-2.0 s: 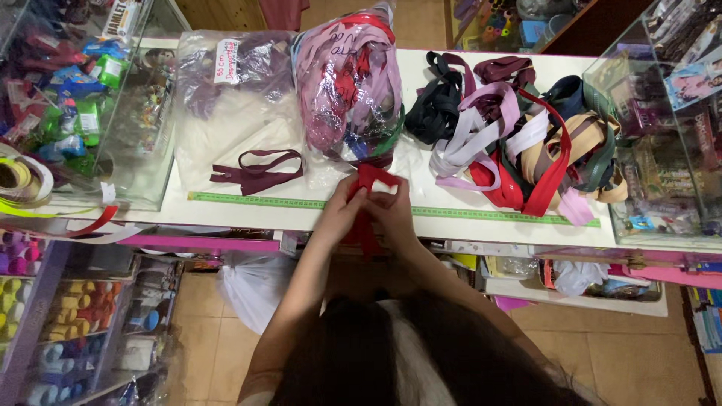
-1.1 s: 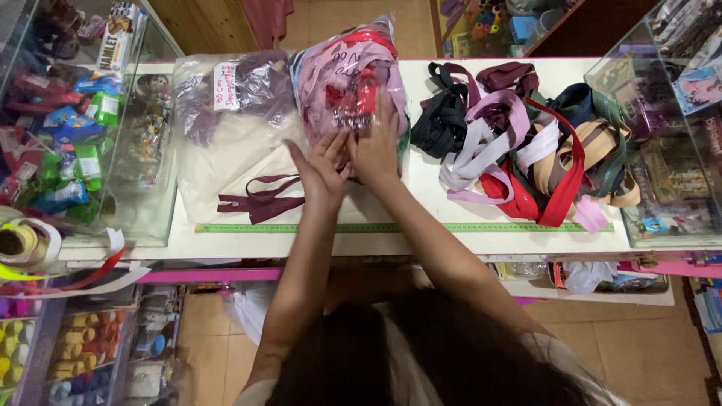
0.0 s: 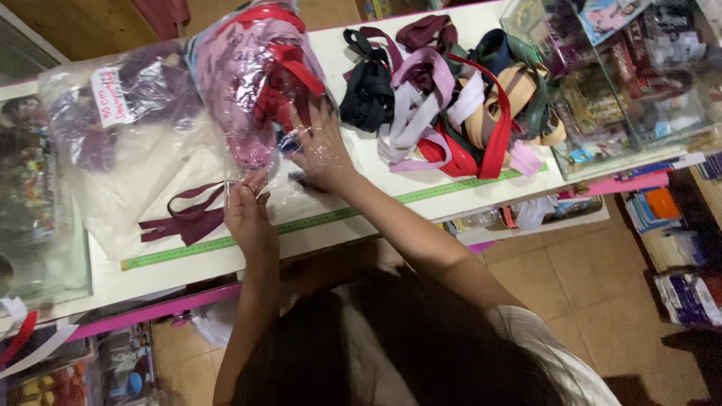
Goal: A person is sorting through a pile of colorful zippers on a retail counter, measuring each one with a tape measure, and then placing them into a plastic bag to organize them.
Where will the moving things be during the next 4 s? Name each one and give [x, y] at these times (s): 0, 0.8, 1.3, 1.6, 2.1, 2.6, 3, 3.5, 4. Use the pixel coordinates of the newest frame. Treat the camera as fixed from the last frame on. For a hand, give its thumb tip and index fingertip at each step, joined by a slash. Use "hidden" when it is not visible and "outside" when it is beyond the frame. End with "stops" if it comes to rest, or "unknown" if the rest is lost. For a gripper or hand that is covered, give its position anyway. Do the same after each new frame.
red zipper: [288, 88] [292, 110] stops
pale grey-white zipper: [408, 126] [379, 140] [329, 193] [304, 221] [330, 286] [302, 278] [317, 266] [298, 239] [313, 262]
clear plastic bag of pink and red zippers: [259, 96] [297, 166] stops
left hand: [244, 187]/[248, 176] [370, 192]/[378, 174] [271, 190]/[264, 176] [164, 261]/[163, 249] [181, 319]/[128, 346] [285, 275]/[291, 273] [131, 308]/[147, 294] [118, 285]/[137, 281] [131, 302]/[141, 300]
right hand: [282, 155]/[290, 108] [391, 174]/[391, 163] [406, 200]/[402, 193] [430, 185]/[431, 180] [392, 228]/[356, 225] [307, 291]/[301, 272] [380, 252]/[391, 252] [420, 176]/[431, 174] [173, 305]/[175, 296]

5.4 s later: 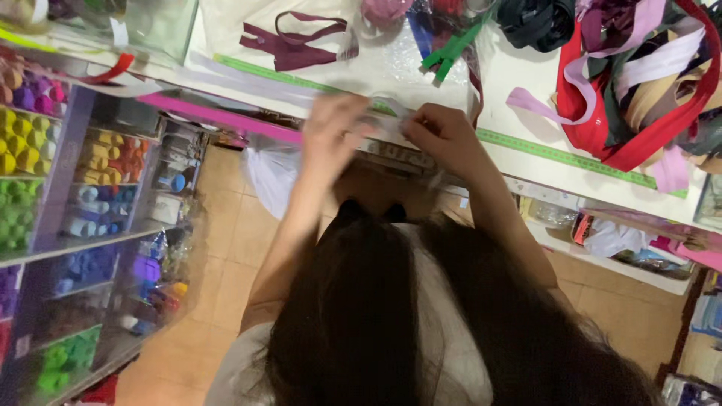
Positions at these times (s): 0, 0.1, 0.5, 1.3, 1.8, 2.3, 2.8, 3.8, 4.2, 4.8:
pale grey-white zipper: [378, 105] [379, 117] [388, 131] [359, 119] [375, 122] [385, 118] [384, 122] [395, 139] [403, 137] [377, 135]
left hand: [373, 126]/[369, 104] [403, 135]/[398, 117] [381, 124]/[377, 123] [213, 69]/[215, 70] [222, 67]/[225, 68] [223, 82]/[228, 71] [213, 76]/[210, 69] [371, 139]/[375, 134] [398, 175]/[407, 148] [354, 96]/[362, 107]
right hand: [403, 125]/[412, 138] [402, 132]/[406, 142] [420, 161]/[415, 145] [490, 159]/[489, 153] [512, 163]/[518, 160] [519, 186]/[540, 168] [549, 186]/[555, 169] [414, 163]/[419, 155] [423, 134]/[429, 125] [374, 165]/[391, 147]

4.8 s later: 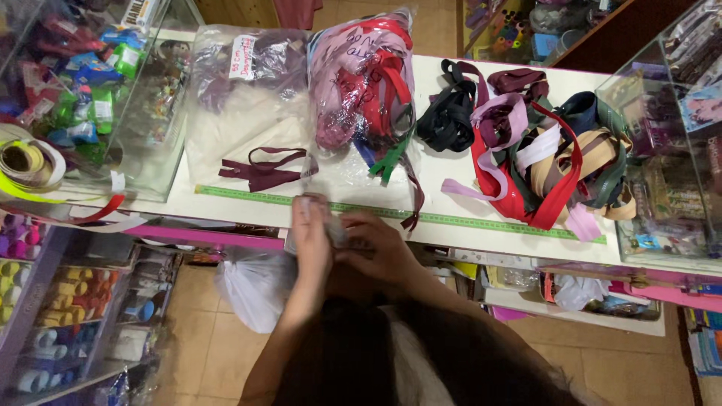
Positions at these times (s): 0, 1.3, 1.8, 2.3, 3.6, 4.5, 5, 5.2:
pale grey-white zipper: [329, 229] [378, 112] [374, 118] [368, 118] stops
lilac-pink zipper: [491, 135] [491, 135] [491, 135] [491, 135] [491, 135] [479, 148] [433, 208] [435, 215]
clear plastic bag of pink and red zippers: [361, 92] [347, 90] [343, 94] [348, 99] [345, 106] [352, 140] stops
long maroon zipper: [415, 189] [415, 189] [415, 189] [424, 177] [371, 154] stops
left hand: [309, 202]/[318, 209] [281, 167]/[281, 181] [300, 174]/[288, 189] [311, 178]/[295, 186] [328, 188]/[308, 202] [434, 200]/[430, 194] [423, 136]/[434, 130] [394, 120]/[414, 111]
right hand: [334, 254]/[345, 237] [376, 120]/[382, 110] [369, 149]/[381, 111] [441, 211]/[458, 193] [355, 180]/[352, 174] [485, 157]/[481, 144] [529, 311]/[524, 302] outside/[585, 385]

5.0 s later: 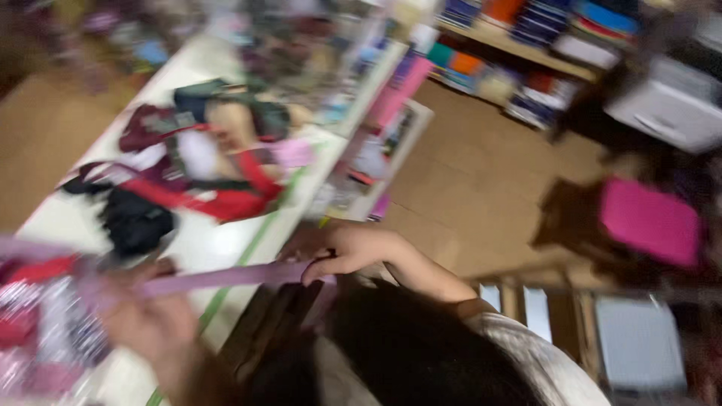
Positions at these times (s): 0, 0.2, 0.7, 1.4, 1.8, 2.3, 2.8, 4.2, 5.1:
lilac-pink zipper: [220, 277] [242, 271] [323, 239] [223, 340] [185, 372] [188, 367] [195, 355] [200, 338] outside
left hand: [99, 291]/[98, 277] [84, 292]/[86, 265] [171, 236]/[162, 235] outside outside outside outside outside outside
right hand: [305, 285]/[303, 277] [388, 283]/[374, 271] [501, 245]/[505, 241] [352, 198]/[356, 192] [253, 235]/[255, 232] outside outside outside [242, 361]/[220, 349]

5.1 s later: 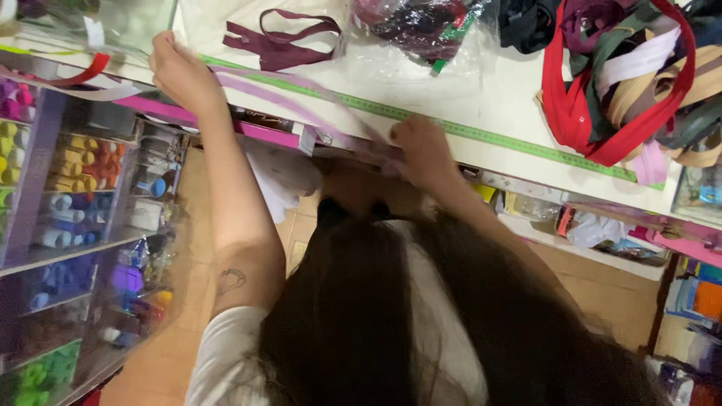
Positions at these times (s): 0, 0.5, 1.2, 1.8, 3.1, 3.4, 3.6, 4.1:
lilac-pink zipper: [327, 118] [272, 117] [253, 117] [296, 98] [438, 19] [432, 36] [440, 64] [420, 90]
left hand: [172, 47]/[173, 36] [181, 55]/[182, 36] [146, 78]/[139, 54] [336, 188]/[311, 144] [360, 58]/[364, 49] [375, 78]/[380, 73] [344, 103]/[355, 100] [263, 180]/[285, 164]
right hand: [388, 165]/[396, 140] [322, 151]/[315, 137] [249, 118]/[254, 108] outside/[248, 3] [400, 75]/[406, 43] [418, 70]/[424, 57] [453, 61]/[451, 51] outside

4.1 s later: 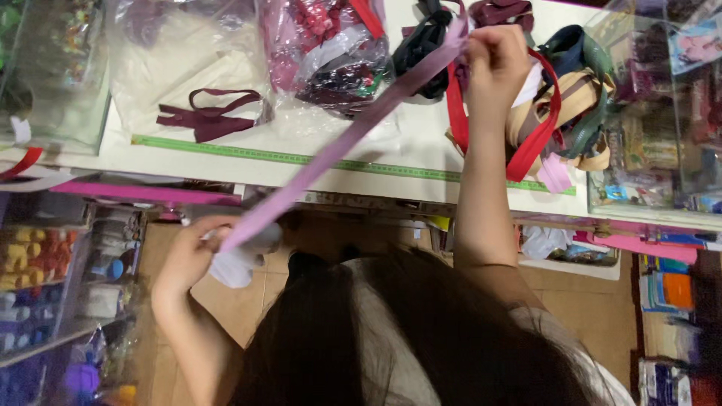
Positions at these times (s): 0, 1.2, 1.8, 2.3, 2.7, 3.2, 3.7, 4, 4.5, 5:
lilac-pink zipper: [350, 138] [298, 166] [314, 168] [299, 173] [310, 165] [297, 170] [295, 167] [322, 155] [279, 174] [326, 155]
left hand: [219, 239]/[239, 221] [140, 147]/[127, 145] [145, 151]/[137, 148] [132, 168]/[127, 171] unknown
right hand: [473, 39]/[471, 40] [442, 172]/[443, 165] [450, 198]/[453, 184] [460, 203]/[459, 194] [457, 195]/[458, 186] [307, 198]/[305, 174] [297, 168]/[302, 168] [360, 141]/[362, 137] [312, 187]/[320, 160] [331, 182]/[340, 177]

